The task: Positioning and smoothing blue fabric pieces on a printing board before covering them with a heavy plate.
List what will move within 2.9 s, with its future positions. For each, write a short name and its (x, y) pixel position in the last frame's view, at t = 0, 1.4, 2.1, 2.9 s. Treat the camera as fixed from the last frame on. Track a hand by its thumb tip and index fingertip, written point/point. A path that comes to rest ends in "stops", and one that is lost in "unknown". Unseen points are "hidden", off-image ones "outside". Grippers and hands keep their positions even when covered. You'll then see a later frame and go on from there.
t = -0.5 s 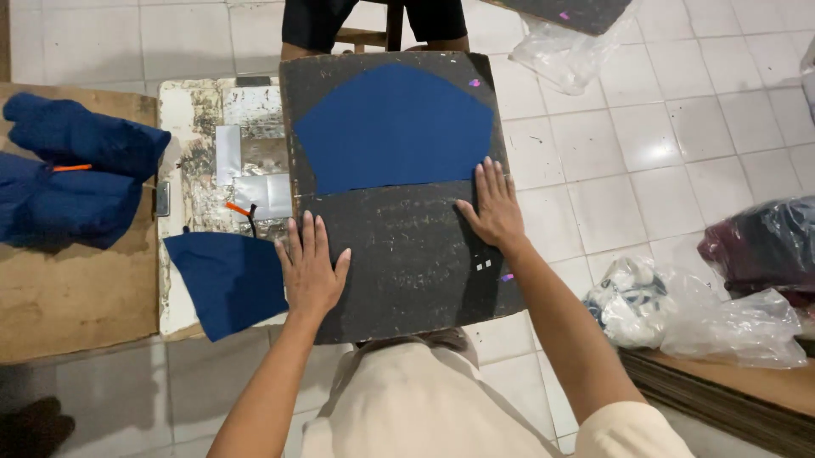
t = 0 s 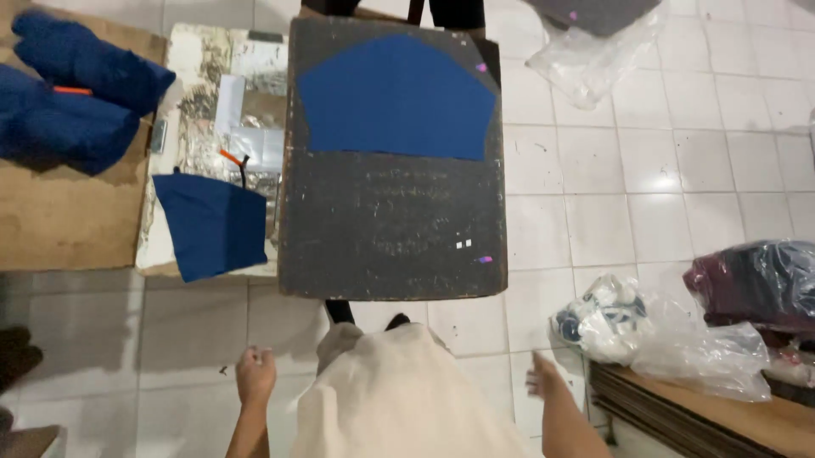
small blue fabric piece: (210, 225) (211, 210) (6, 192) (415, 353)
left hand: (266, 353)/(256, 355) (253, 242)/(246, 243) (29, 204)/(41, 214) (403, 352)/(393, 338)
right hand: (534, 349)/(528, 366) (407, 345)/(419, 349) (473, 337)/(477, 338) (394, 373)/(379, 339)

